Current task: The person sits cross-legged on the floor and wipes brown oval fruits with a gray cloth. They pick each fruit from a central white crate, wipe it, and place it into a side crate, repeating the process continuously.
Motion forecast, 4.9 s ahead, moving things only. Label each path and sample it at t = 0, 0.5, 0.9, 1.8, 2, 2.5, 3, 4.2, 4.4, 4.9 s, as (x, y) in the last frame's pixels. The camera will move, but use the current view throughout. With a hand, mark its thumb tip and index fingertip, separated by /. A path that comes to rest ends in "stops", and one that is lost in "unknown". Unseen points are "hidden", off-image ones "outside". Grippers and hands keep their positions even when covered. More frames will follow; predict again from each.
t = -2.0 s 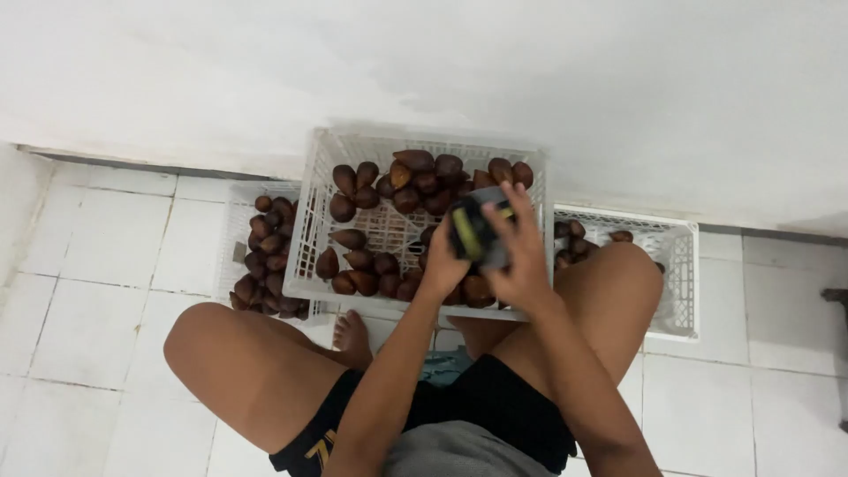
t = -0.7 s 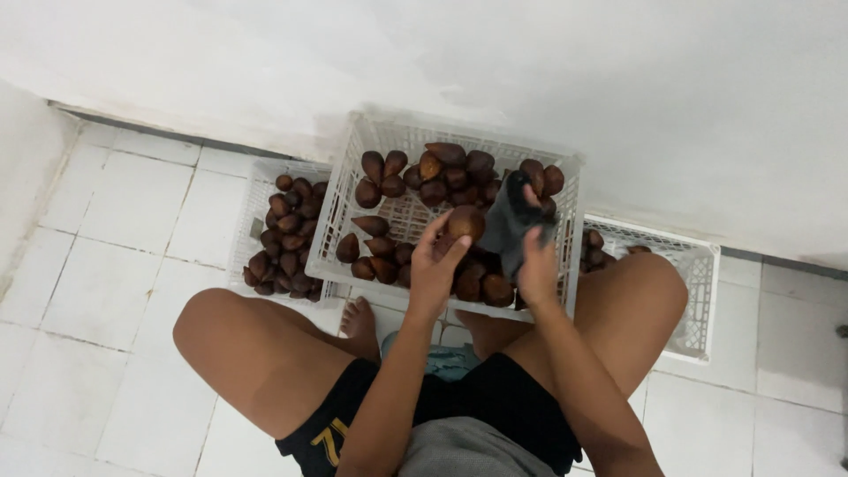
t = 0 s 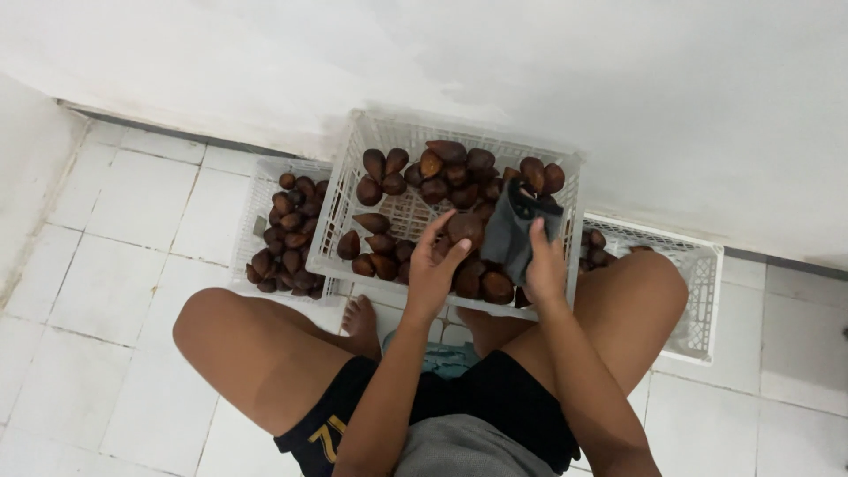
gray cloth with black trim: (517, 228) (518, 223) (537, 235) (518, 233) (509, 240) (502, 243) (484, 264) (509, 247) stops
brown oval fruit: (465, 231) (499, 246) (475, 236) (481, 247) (472, 245) (489, 254) hidden (490, 259) stops
left hand: (466, 240)/(453, 211) (503, 259)/(491, 222) (462, 238)/(466, 211) (487, 263)/(470, 225) (480, 259)/(467, 233) (488, 267)/(492, 246) (479, 257)/(482, 242) (477, 252)/(478, 241) (476, 253)/(480, 243) (486, 261)/(473, 256)
right hand: (536, 214)/(538, 224) (541, 201)/(514, 199) (578, 219)/(552, 203) (532, 212)/(511, 212) (519, 256)/(519, 200) (507, 225)/(502, 231) (472, 270)/(489, 225) (514, 226)/(508, 227) (511, 225)/(503, 226) (523, 224)/(510, 225)

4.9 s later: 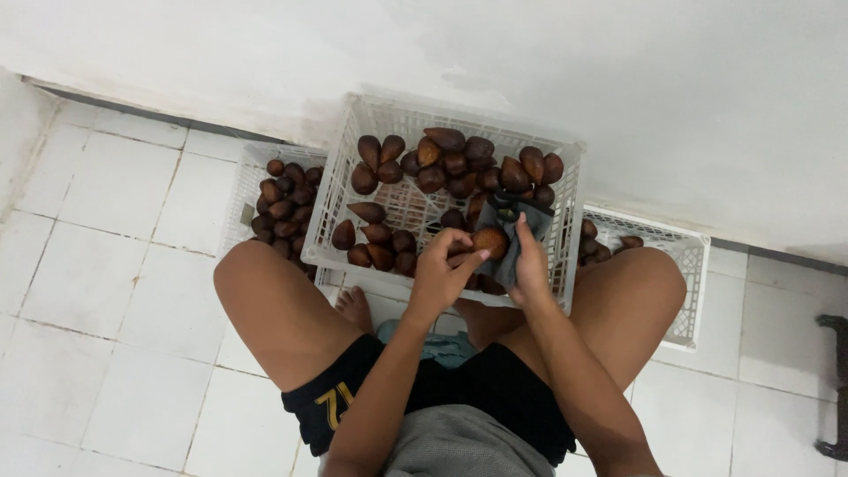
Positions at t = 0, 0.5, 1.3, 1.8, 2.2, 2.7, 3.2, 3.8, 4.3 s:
gray cloth with black trim: (511, 235) (507, 235) (495, 237) (528, 240) (508, 237) (496, 244) (486, 245) (508, 234) (512, 232)
brown oval fruit: (490, 244) (487, 245) (473, 253) (473, 235) (487, 255) (463, 262) (452, 248) (496, 240) (493, 245)
left hand: (486, 251)/(472, 246) (479, 252)/(478, 242) (484, 253)/(471, 232) (463, 241)/(467, 226) (491, 264)/(491, 249) (489, 261)/(480, 239) (465, 250)/(465, 232) (480, 254)/(464, 230) (484, 263)/(502, 241)
right hand: (522, 213)/(508, 214) (517, 216)/(500, 216) (500, 227)/(492, 208) (557, 234)/(552, 225) (504, 213)/(510, 213) (490, 247)/(501, 215) (492, 257)/(490, 212) (525, 208)/(502, 212) (524, 217)/(500, 212)

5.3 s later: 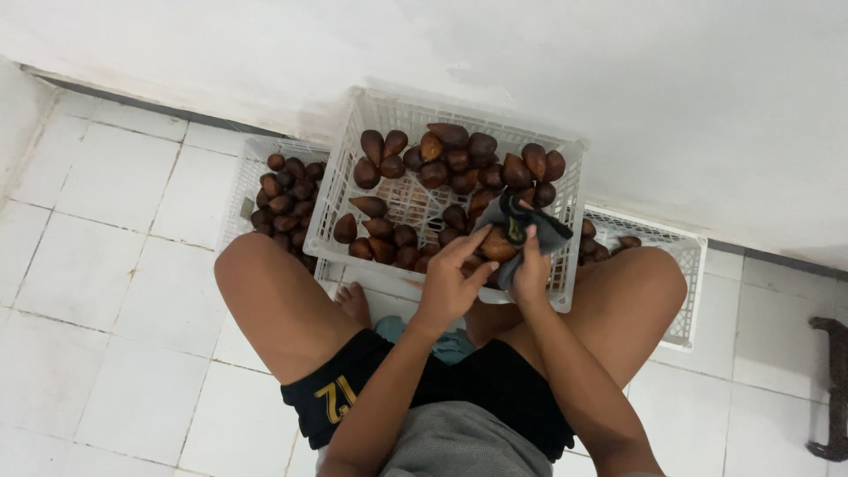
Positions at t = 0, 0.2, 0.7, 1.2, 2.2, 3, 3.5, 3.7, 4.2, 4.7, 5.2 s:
gray cloth with black trim: (522, 232) (526, 230) (529, 230) (529, 230) (526, 226) (502, 235) (490, 228) (467, 216) (204, 172) (229, 195) (290, 231)
brown oval fruit: (500, 244) (503, 242) (505, 243) (505, 243) (504, 240) (475, 247) (465, 244) (441, 236) (307, 216) (197, 200) (281, 219)
left hand: (496, 258)/(489, 223) (506, 262)/(495, 224) (493, 256)/(498, 227) (488, 256)/(498, 231) (496, 259)/(500, 223) (486, 252)/(476, 224) (471, 263)/(453, 224) (447, 245)/(430, 213) (232, 201)/(201, 165) (183, 203)/(178, 184) (136, 208)/(144, 180)
right hand: (529, 215)/(525, 206) (537, 220)/(527, 212) (543, 220)/(529, 207) (546, 223)/(528, 212) (542, 220)/(519, 212) (499, 205)/(502, 198) (502, 214)/(489, 208) (478, 207)/(466, 205) (211, 164)/(188, 136) (205, 179)/(231, 186) (286, 207)/(281, 217)

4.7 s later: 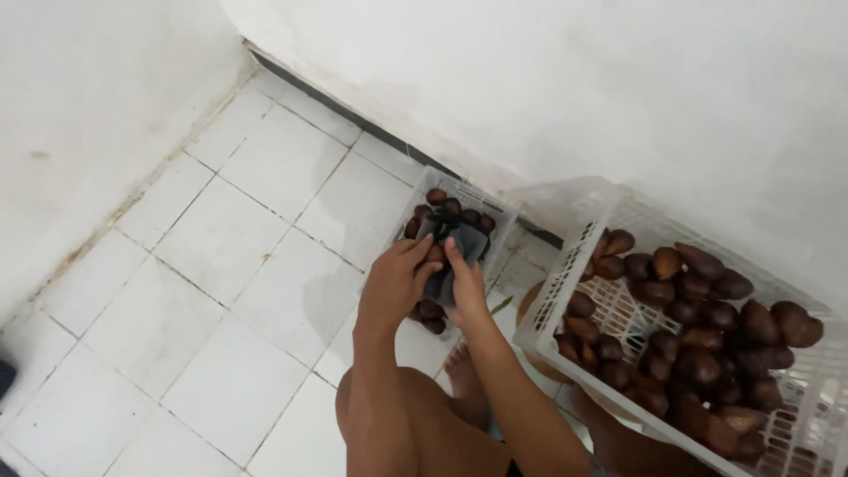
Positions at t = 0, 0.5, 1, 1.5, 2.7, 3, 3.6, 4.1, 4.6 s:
gray cloth with black trim: (453, 252) (450, 280) (459, 269) (463, 264) (557, 303) (688, 401) outside outside outside
left hand: (438, 262)/(435, 239) (388, 250)/(400, 221) (422, 251)/(406, 225) (434, 257)/(412, 229) (554, 281)/(546, 242) (666, 397)/(717, 370) (657, 391)/(643, 352) (623, 397)/(621, 393) (750, 385)/(744, 372)
right hand: (449, 235)/(447, 237) (457, 257)/(441, 262) (478, 255)/(462, 253) (481, 256)/(469, 255) (599, 299)/(603, 278) (669, 401)/(673, 344) outside outside outside

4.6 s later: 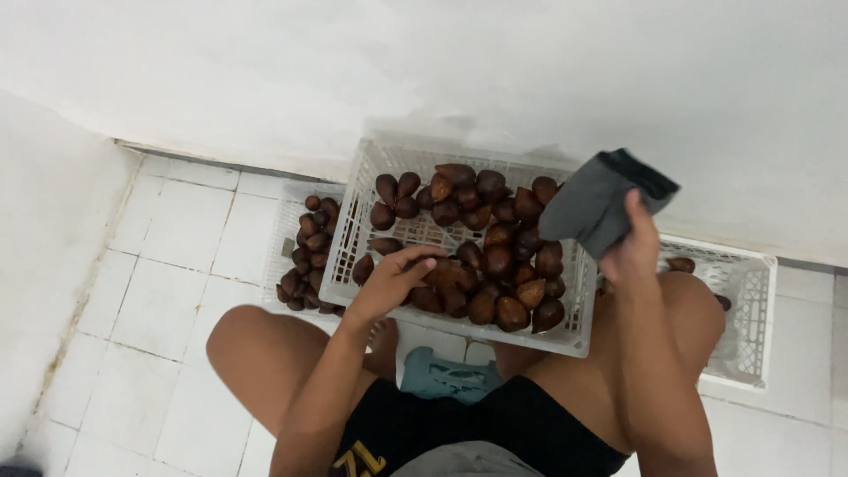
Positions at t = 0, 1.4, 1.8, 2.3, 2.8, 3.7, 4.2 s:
gray cloth with black trim: (603, 203) (523, 247) (453, 291) (495, 262) (463, 281) (503, 274) (511, 269)
brown oval fruit: (439, 272) (446, 270) (453, 272) (461, 274) (441, 290) (475, 289) (472, 276)
left hand: (434, 258)/(447, 249) (449, 278)/(447, 249) (463, 286)/(463, 265) (461, 282)/(461, 260) (459, 286)/(456, 280) (476, 304)/(472, 272) (458, 284)/(465, 277)
right hand: (633, 191)/(617, 170) (557, 231)/(545, 215) (435, 322)/(450, 256) (505, 231)/(499, 236) (454, 279)/(449, 261) (492, 255)/(492, 253) (517, 278)/(519, 244)

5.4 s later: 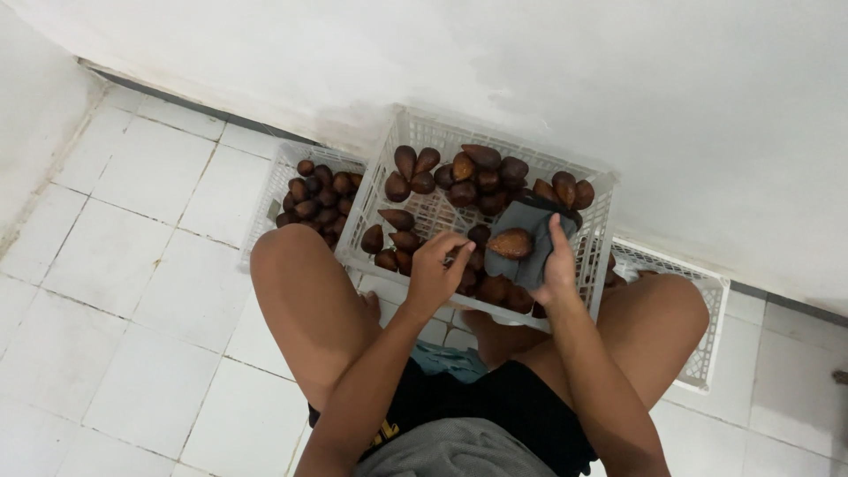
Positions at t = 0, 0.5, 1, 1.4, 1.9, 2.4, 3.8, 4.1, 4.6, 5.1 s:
gray cloth with black trim: (533, 241) (534, 239) (524, 244) (523, 245) (483, 269) (520, 245) (538, 239) (538, 239) (538, 240) (546, 239)
brown oval fruit: (510, 244) (512, 243) (503, 249) (504, 251) (496, 253) (488, 255) (465, 248) (465, 247) (464, 250) (470, 256)
left hand: (471, 239)/(472, 252) (466, 251)/(464, 231) (482, 252)/(480, 244) (488, 257)/(486, 245) (486, 271)/(483, 257) (491, 262)/(484, 247) (464, 258)/(464, 235) (457, 257)/(458, 237) (458, 255)/(457, 240) (471, 261)/(465, 240)
right hand: (557, 207)/(525, 213) (560, 207)/(530, 211) (547, 217)/(525, 221) (543, 213)/(523, 216) (482, 280)/(478, 238) (544, 215)/(518, 216) (576, 210)/(549, 205) (576, 210)/(548, 206) (575, 209)/(547, 206) (574, 228)/(563, 221)

